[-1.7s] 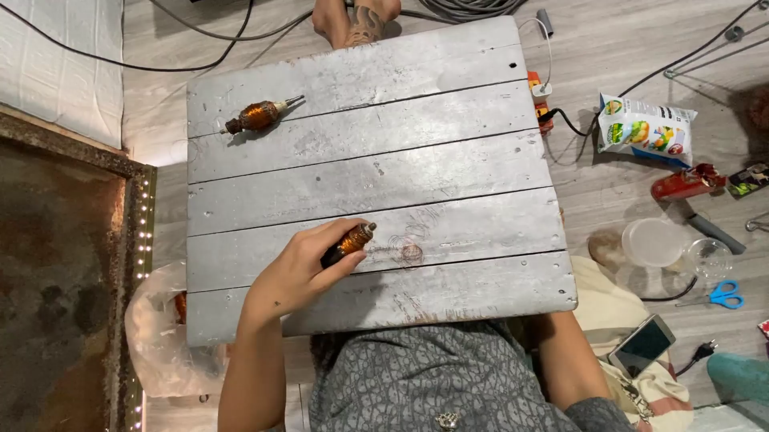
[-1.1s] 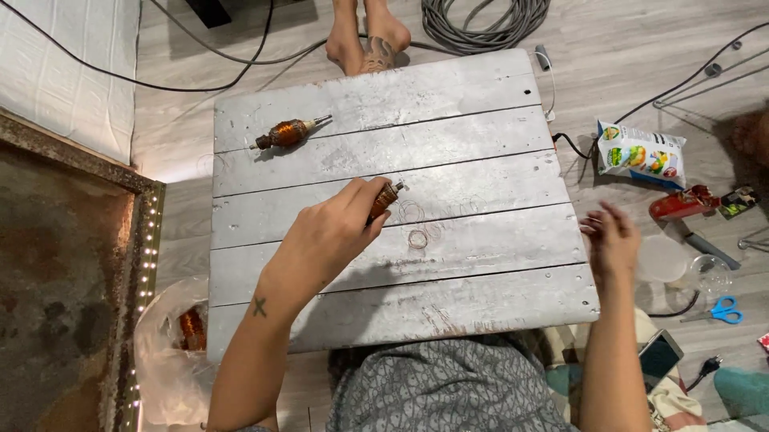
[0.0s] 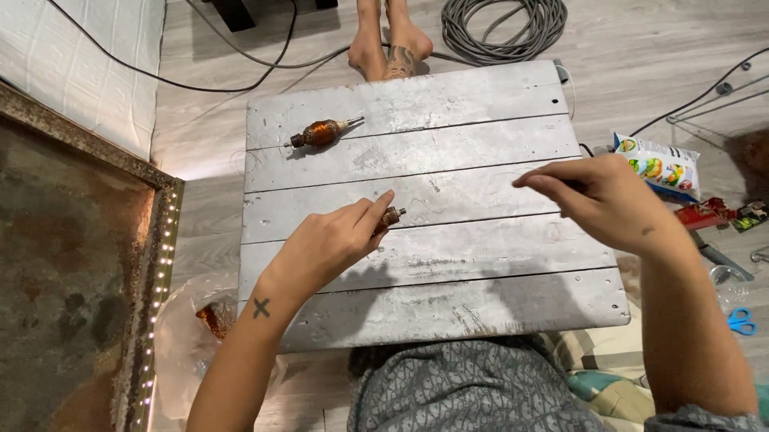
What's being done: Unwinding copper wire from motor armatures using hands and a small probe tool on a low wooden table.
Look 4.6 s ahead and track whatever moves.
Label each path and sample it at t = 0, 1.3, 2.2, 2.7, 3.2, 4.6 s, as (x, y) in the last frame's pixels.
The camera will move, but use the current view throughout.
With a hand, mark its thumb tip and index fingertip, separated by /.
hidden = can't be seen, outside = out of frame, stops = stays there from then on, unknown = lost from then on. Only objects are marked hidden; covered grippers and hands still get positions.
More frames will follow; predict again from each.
small copper-wound motor armature: (387, 217) (321, 166) (414, 185) (406, 191) (409, 185) (428, 226)
left hand: (377, 231)/(385, 189) (343, 185)/(335, 145) (427, 198)/(430, 165) (425, 219)/(421, 174) (411, 197)/(395, 198) (412, 240)/(404, 235)
right hand: (533, 187)/(520, 187) (549, 360)/(557, 391) (484, 252)/(483, 176) (442, 212)/(439, 234) (443, 229)/(432, 243) (443, 198)/(436, 206)

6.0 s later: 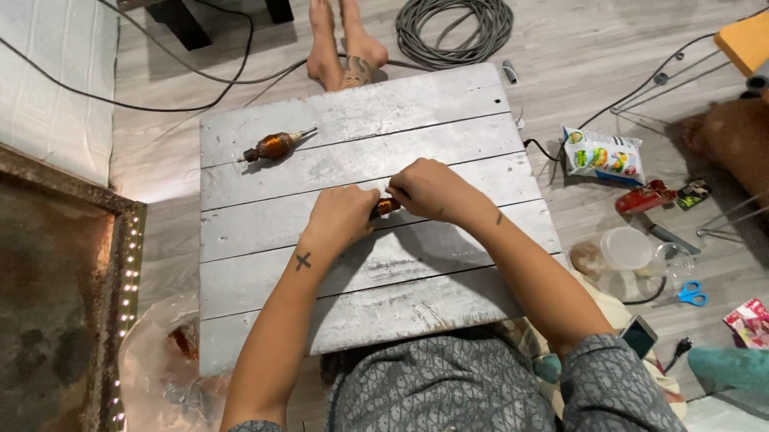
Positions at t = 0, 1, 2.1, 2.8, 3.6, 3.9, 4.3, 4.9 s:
small copper-wound motor armature: (384, 208) (347, 158) (385, 195) (390, 203) (368, 174) (382, 209) (352, 170) (357, 170)
left hand: (369, 217)/(367, 202) (345, 175)/(334, 175) (371, 210)/(366, 198) (375, 219)/(373, 207) (362, 193)/(354, 193) (370, 221)/(366, 222) (357, 189)/(349, 192) (356, 189)/(350, 192)
right hand: (397, 188)/(404, 195) (375, 179)/(366, 183) (393, 179)/(398, 197) (397, 184)/(399, 204) (386, 194)/(384, 210) (397, 176)/(396, 191) (379, 187)/(379, 208) (386, 193)/(385, 206)

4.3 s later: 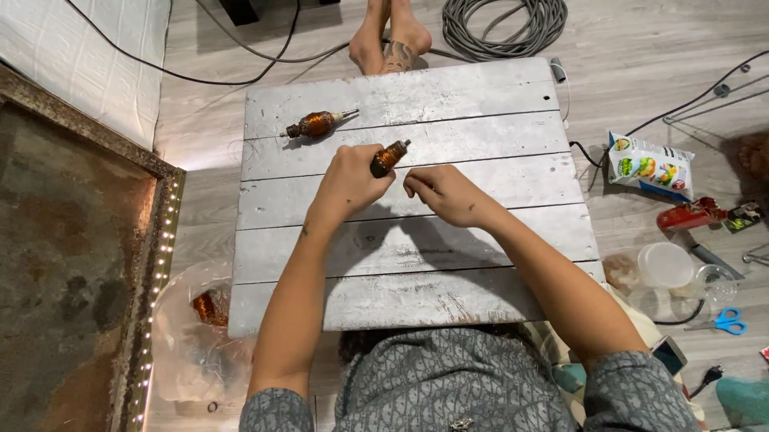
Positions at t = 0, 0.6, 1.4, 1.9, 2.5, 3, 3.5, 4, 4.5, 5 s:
small copper-wound motor armature: (388, 157) (392, 157) (391, 160) (405, 166) (420, 199) (410, 183) (402, 159) (425, 202) (398, 159) (408, 178)
left hand: (391, 176)/(382, 179) (390, 176)/(384, 179) (398, 176)/(387, 183) (396, 186)/(387, 182) (405, 210)/(403, 205) (416, 196)/(406, 197) (399, 177)/(390, 179) (406, 216)/(404, 208) (404, 171)/(394, 179) (397, 195)/(392, 190)
right hand: (414, 176)/(412, 197) (421, 182)/(418, 196) (426, 173)/(417, 184) (422, 184)/(413, 187) (438, 180)/(428, 185) (442, 174)/(418, 169) (434, 178)/(416, 176) (440, 169)/(441, 175) (430, 168)/(429, 179) (426, 187)/(429, 194)

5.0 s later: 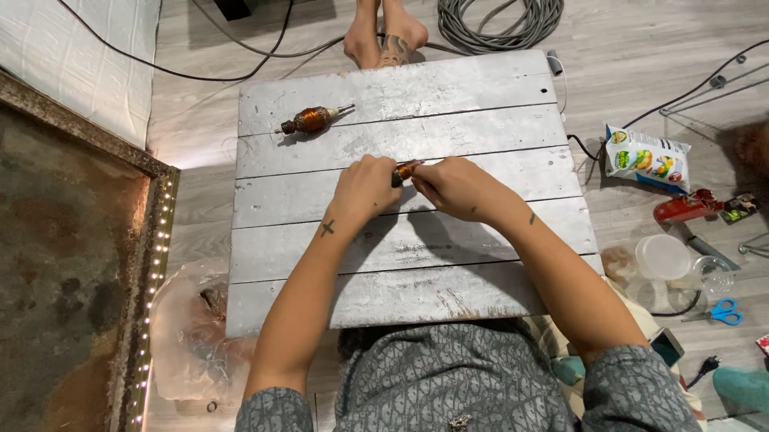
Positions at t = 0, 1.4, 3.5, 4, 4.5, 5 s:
small copper-wound motor armature: (404, 172) (418, 197) (394, 155) (393, 160) (398, 162) (391, 160)
left hand: (393, 189)/(388, 184) (405, 210)/(400, 213) (407, 161)/(392, 178) (410, 161)/(390, 185) stops

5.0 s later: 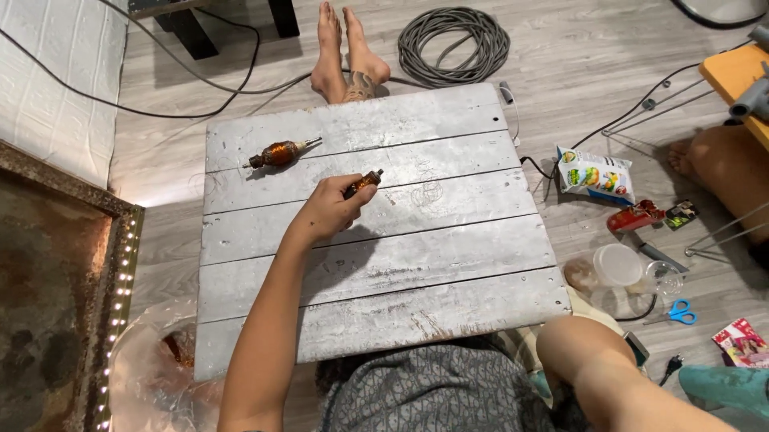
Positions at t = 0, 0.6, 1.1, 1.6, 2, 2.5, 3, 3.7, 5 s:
small copper-wound motor armature: (362, 185) (362, 184) (359, 184) (358, 182) (365, 190) (374, 200) (390, 214) (372, 206) (386, 218)
left hand: (375, 188)/(360, 207) (375, 190)/(362, 207) (373, 186)/(357, 208) (371, 186)/(355, 208) (377, 188)/(362, 209) (390, 203)/(376, 220) (401, 222)/(378, 221) (385, 221)/(376, 220) (388, 233)/(372, 227)
right hand: (676, 399)/(660, 411) (492, 416)/outside unknown

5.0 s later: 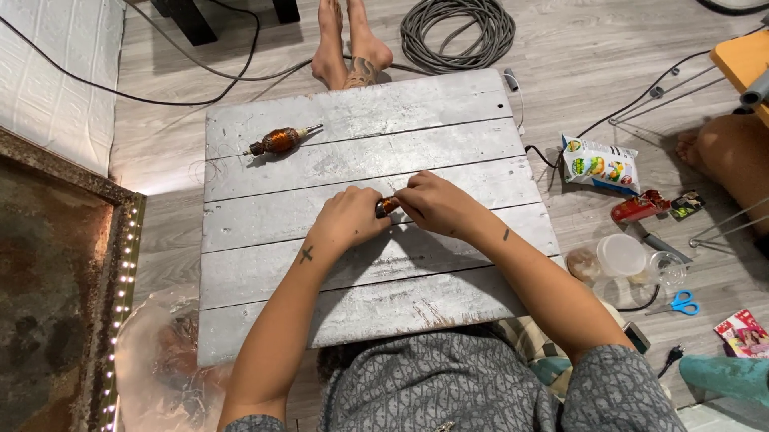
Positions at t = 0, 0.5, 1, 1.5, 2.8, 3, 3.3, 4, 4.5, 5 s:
small copper-wound motor armature: (387, 206) (371, 176) (401, 217) (383, 185) (377, 181) (387, 202) (403, 214) (403, 219) (378, 180) (402, 222)
left hand: (389, 221)/(373, 215) (379, 187)/(367, 196) (399, 230)/(386, 227) (389, 199)/(373, 198) (388, 193)/(372, 197) (402, 213)/(393, 210) (402, 225)/(386, 227) (410, 231)/(400, 222) (385, 196)/(373, 194) (406, 235)/(391, 233)
right hand: (398, 200)/(406, 207) (404, 194)/(393, 194) (411, 195)/(421, 202) (402, 205)/(399, 210) (408, 201)/(393, 200) (413, 194)/(405, 200) (421, 196)/(408, 197) (424, 196)/(406, 196) (410, 199)/(392, 195) (421, 194)/(403, 192)

